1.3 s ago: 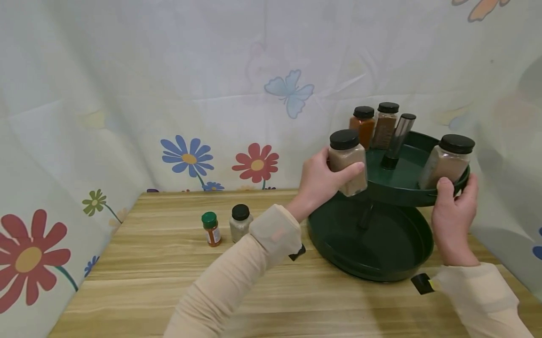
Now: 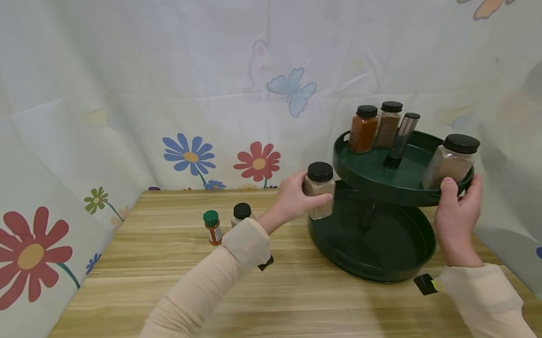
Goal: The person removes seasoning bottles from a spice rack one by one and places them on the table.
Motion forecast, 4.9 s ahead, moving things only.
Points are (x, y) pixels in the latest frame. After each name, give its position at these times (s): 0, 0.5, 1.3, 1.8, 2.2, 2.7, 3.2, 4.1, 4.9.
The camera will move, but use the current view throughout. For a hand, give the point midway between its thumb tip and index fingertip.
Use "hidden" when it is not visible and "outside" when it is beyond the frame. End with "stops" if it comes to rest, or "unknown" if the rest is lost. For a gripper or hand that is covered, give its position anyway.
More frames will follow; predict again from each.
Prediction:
square beige spice jar with black lid: (319, 191) (308, 200) (294, 213) (288, 220) (283, 223) (278, 228) stops
left hand: (328, 188) (316, 197) (303, 211) (296, 216) (292, 221) (287, 224) stops

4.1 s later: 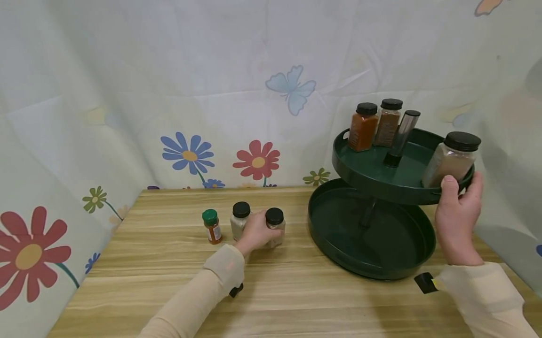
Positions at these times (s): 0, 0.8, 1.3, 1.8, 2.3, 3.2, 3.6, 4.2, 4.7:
left hand: (283, 223) (283, 224) (284, 224) (281, 226) (278, 226) (271, 225) (272, 226) stops
right hand: (454, 170) (454, 169) (455, 169) (456, 169) (458, 168) (480, 164) (476, 157) (467, 160) (462, 166)

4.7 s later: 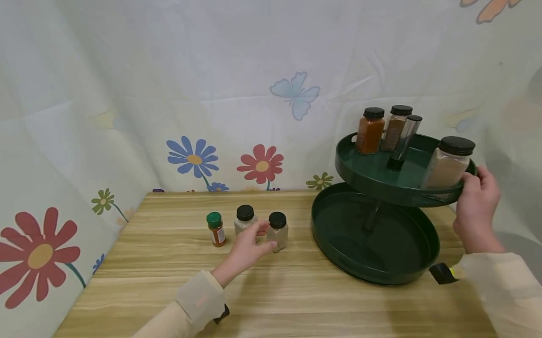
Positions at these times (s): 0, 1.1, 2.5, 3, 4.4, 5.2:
large tan spice jar with black lid: (447, 165) (432, 165) (427, 166) (425, 167) (402, 164) (399, 162)
left hand: (278, 230) (279, 231) (278, 234) (281, 233) (299, 227) (297, 228)
right hand: (463, 170) (451, 173) (470, 160) (470, 164) (454, 173) (480, 166)

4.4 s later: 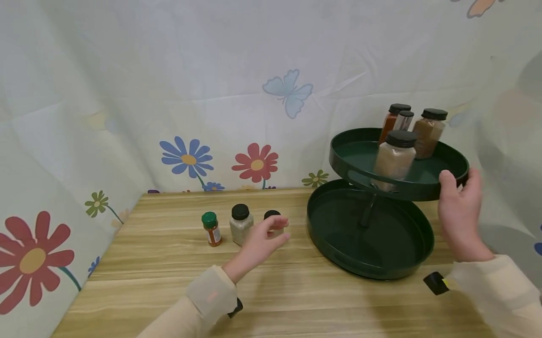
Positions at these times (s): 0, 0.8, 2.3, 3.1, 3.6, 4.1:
large tan spice jar with black lid: (395, 161) (392, 159) (383, 158) stops
left hand: (293, 225) (291, 226) (311, 207) (329, 186) (337, 175) (349, 167)
right hand: (446, 169) (471, 161) (455, 166) (451, 171) stops

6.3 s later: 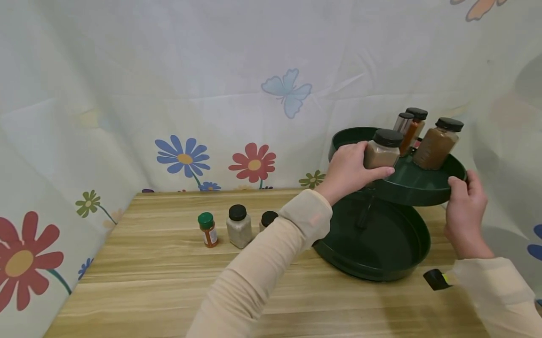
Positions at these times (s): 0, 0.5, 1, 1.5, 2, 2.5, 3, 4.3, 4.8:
large tan spice jar with black lid: (381, 157) (381, 157) (379, 153) (375, 144) (381, 135) (356, 142) (330, 160) (302, 204) (290, 216)
left hand: (383, 161) (383, 161) (380, 155) (378, 145) (382, 137) (360, 144) (335, 162) (306, 204) (296, 217)

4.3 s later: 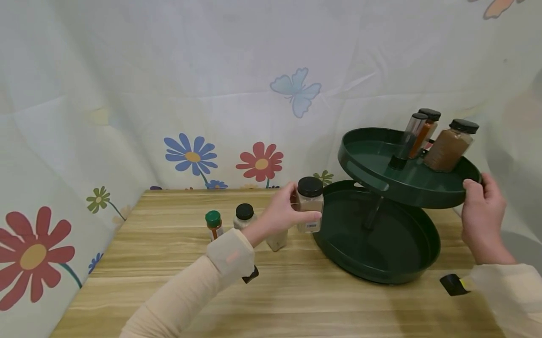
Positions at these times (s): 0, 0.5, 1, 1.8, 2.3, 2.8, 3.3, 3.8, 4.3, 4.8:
large tan spice jar with black lid: (310, 205) (298, 217) (290, 230) (282, 243) (281, 248) (280, 254) (276, 252) stops
left hand: (315, 204) (303, 217) (297, 229) (289, 240) (288, 246) (287, 251) (284, 247) (283, 247) (282, 245) (276, 243)
right hand: (464, 177) (464, 178) (463, 178) (463, 178) (464, 178) (463, 178) (464, 178) (465, 177) (475, 173) (477, 167)

